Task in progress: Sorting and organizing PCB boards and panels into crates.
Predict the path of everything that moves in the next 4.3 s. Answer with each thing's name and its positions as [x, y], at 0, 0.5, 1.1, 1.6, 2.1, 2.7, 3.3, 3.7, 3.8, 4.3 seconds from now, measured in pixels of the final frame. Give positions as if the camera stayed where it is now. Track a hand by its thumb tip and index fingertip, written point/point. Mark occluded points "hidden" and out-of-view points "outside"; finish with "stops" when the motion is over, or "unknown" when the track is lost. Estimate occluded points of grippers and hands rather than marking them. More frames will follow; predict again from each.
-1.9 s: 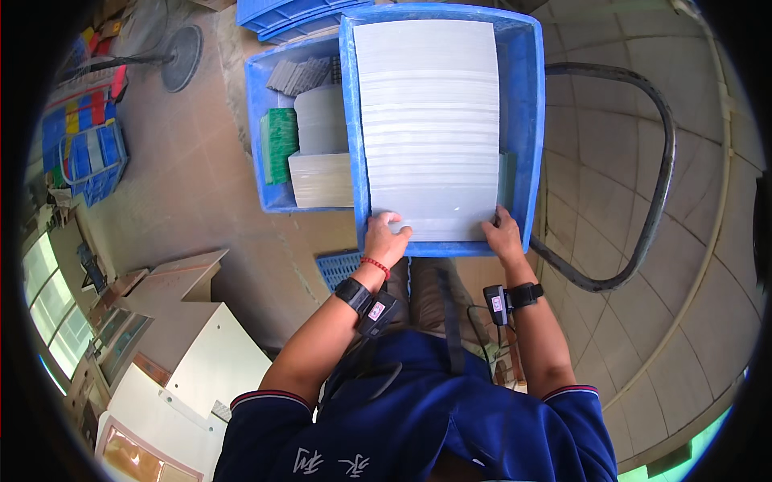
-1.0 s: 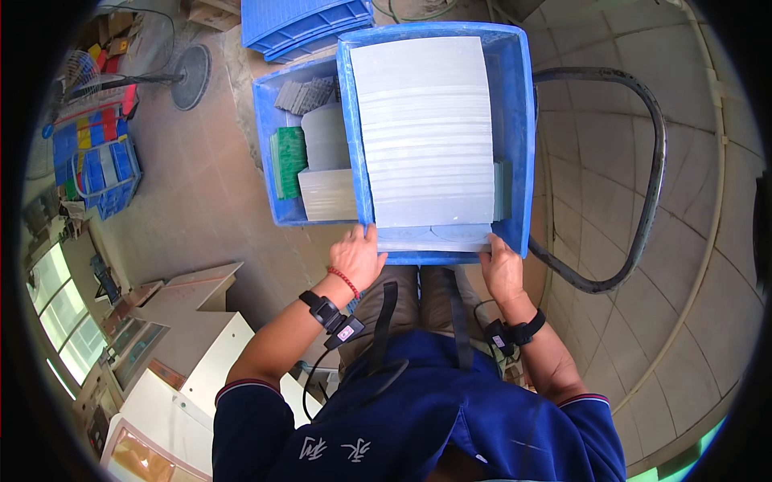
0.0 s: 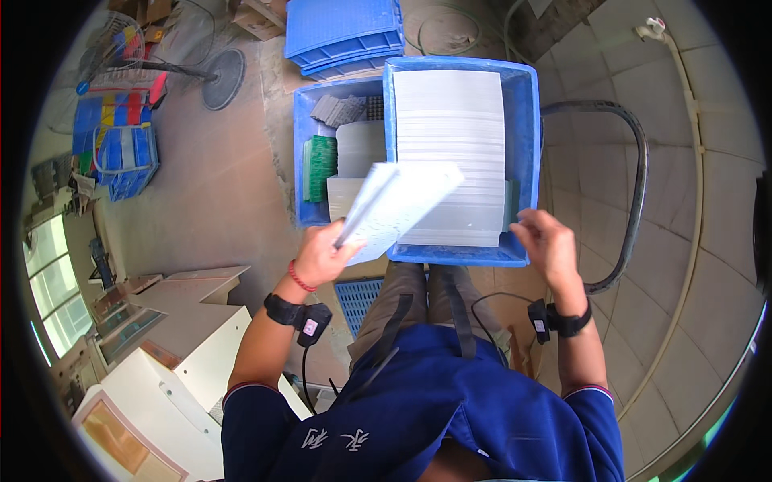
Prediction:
stack of white circle-pattern PCB panels: [392, 208] [314, 245] [325, 244] [327, 243] [327, 242] [329, 241] [330, 244] [329, 244] [330, 242] [333, 239]
stack of white circle-pattern PCB panels: [449, 239] [449, 239] [442, 242] [441, 239] [443, 242] [442, 244] [442, 242] [448, 246] [451, 250] [455, 255]
left hand: [360, 248]/[354, 239] [311, 274]/[311, 265] [318, 271]/[319, 267] [319, 268]/[320, 265] [319, 266]/[321, 263] [321, 265]/[323, 262] [322, 268]/[324, 265] [322, 266]/[324, 262] stops
right hand: [509, 233]/[520, 218] [460, 247]/[451, 234] [457, 250]/[452, 244] [459, 247]/[451, 235] [457, 250]/[450, 241] [458, 251]/[454, 240] [458, 249]/[458, 242] [470, 254]/[468, 246] [471, 260]/[469, 252] [463, 270]/[462, 256]

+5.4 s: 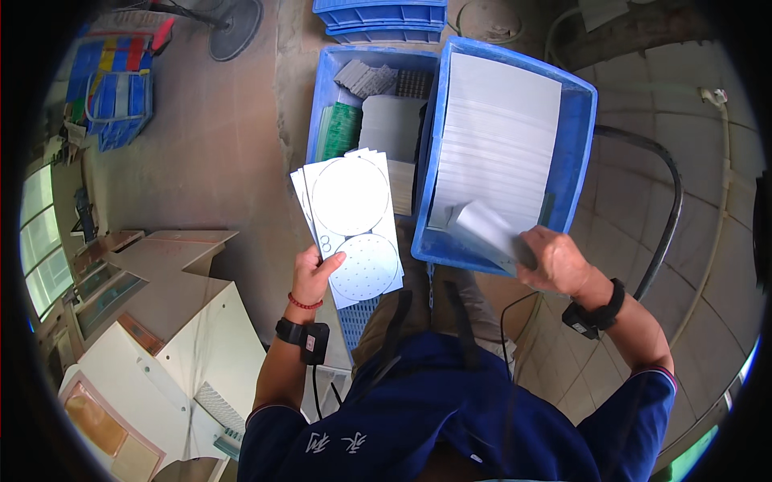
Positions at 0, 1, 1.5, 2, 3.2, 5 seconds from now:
stack of white circle-pattern PCB panels: [352, 227] [357, 222] [332, 304] [268, 400] hidden hidden
stack of white circle-pattern PCB panels: [492, 237] [504, 232] [337, 400] [269, 452] outside [235, 477]
left hand: [340, 253]/[338, 256] [344, 256]/[345, 244] [332, 325]/[335, 315] [294, 412]/[287, 399] [272, 469]/[274, 479] [280, 357]/[254, 349]
right hand: [525, 266]/[530, 244] [531, 208]/[548, 193] [426, 270]/[416, 236] [289, 378]/[278, 358] [252, 458]/[250, 454] [503, 236]/[502, 215]

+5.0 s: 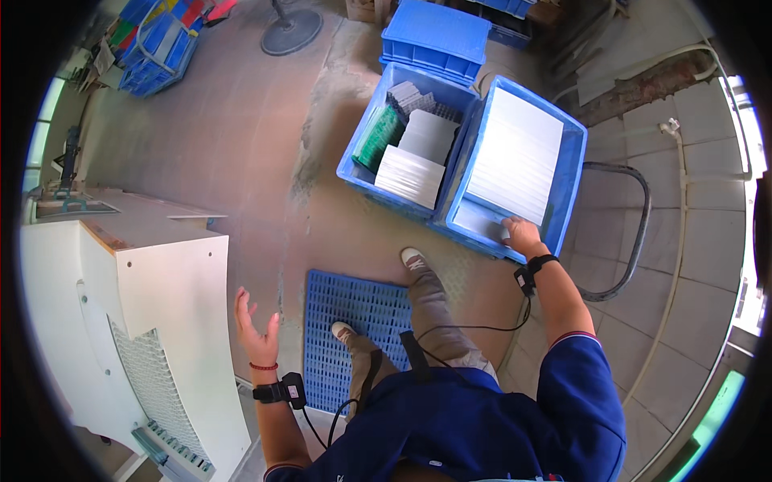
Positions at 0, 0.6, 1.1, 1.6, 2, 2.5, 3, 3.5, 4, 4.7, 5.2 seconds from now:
stack of white circle-pattern PCB panels: [497, 207] [486, 213] [484, 216] [485, 214] [525, 226] [352, 264] [188, 444] [178, 481] outside [175, 473] [175, 473]
left hand: [271, 315]/[244, 293] [275, 337]/[258, 320] [286, 325]/[278, 314] [292, 326]/[286, 319] [304, 328]/[297, 322] [332, 356]/[321, 334] outside outside outside [241, 468]/[232, 465] [237, 352]/[242, 343]
right hand: [505, 243]/[505, 225] [508, 234]/[511, 213] [503, 233]/[506, 212] [505, 237]/[508, 217] [550, 244]/[554, 218] [358, 297]/[353, 265] [183, 458]/[181, 447] [168, 481]/[168, 476] outside/[173, 471] [195, 391]/[216, 391] [492, 224]/[498, 221]

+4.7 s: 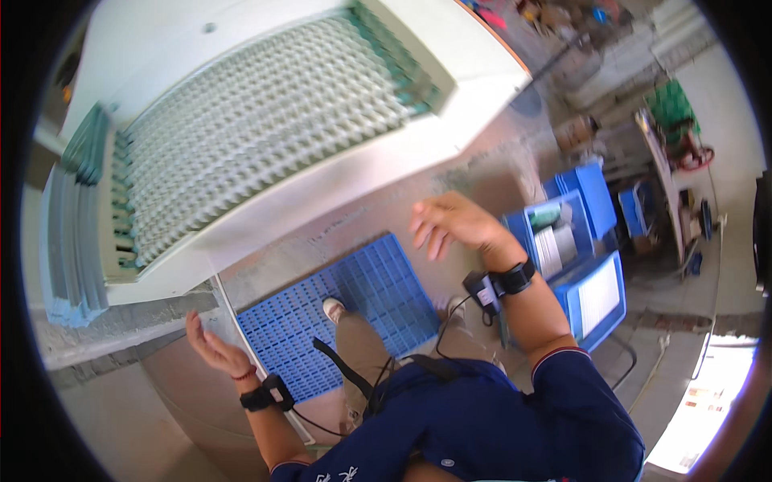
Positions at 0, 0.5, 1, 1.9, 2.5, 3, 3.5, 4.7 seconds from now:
left hand: [204, 337]/[192, 320] [467, 234]/[465, 233] [539, 250]/[535, 250] [530, 268]/[523, 269] [525, 272]/[519, 272] [531, 273]/[526, 271] [540, 276]/[535, 275] [537, 271]/[533, 270]
right hand: [415, 210]/[416, 237] [573, 316]/[570, 319] [566, 341]/[568, 344] [567, 344]/[573, 335] [562, 343]/[567, 342] [573, 346]/[575, 346] stops

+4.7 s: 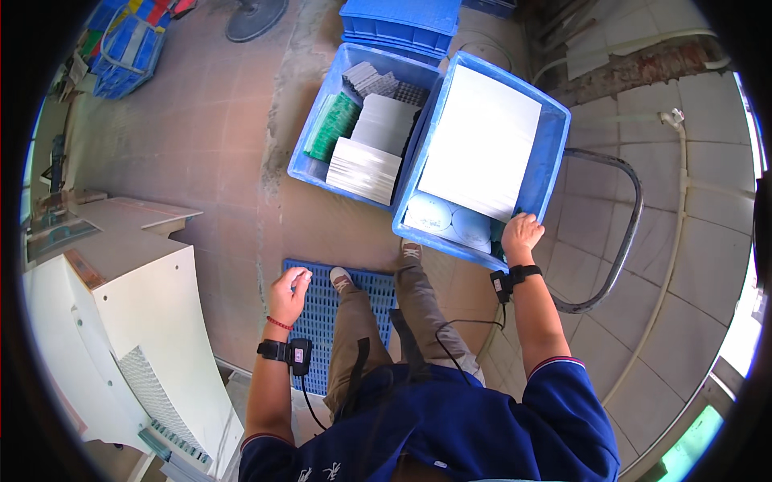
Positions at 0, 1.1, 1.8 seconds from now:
bunch of green circuit boards: [508, 231] [526, 235] [391, 278]
left hand: [306, 274]/[307, 273] [321, 259]/[319, 257] [367, 283]/[376, 266]
right hand: [519, 221]/[523, 221] [533, 241]/[551, 233] [440, 274]/[444, 260]

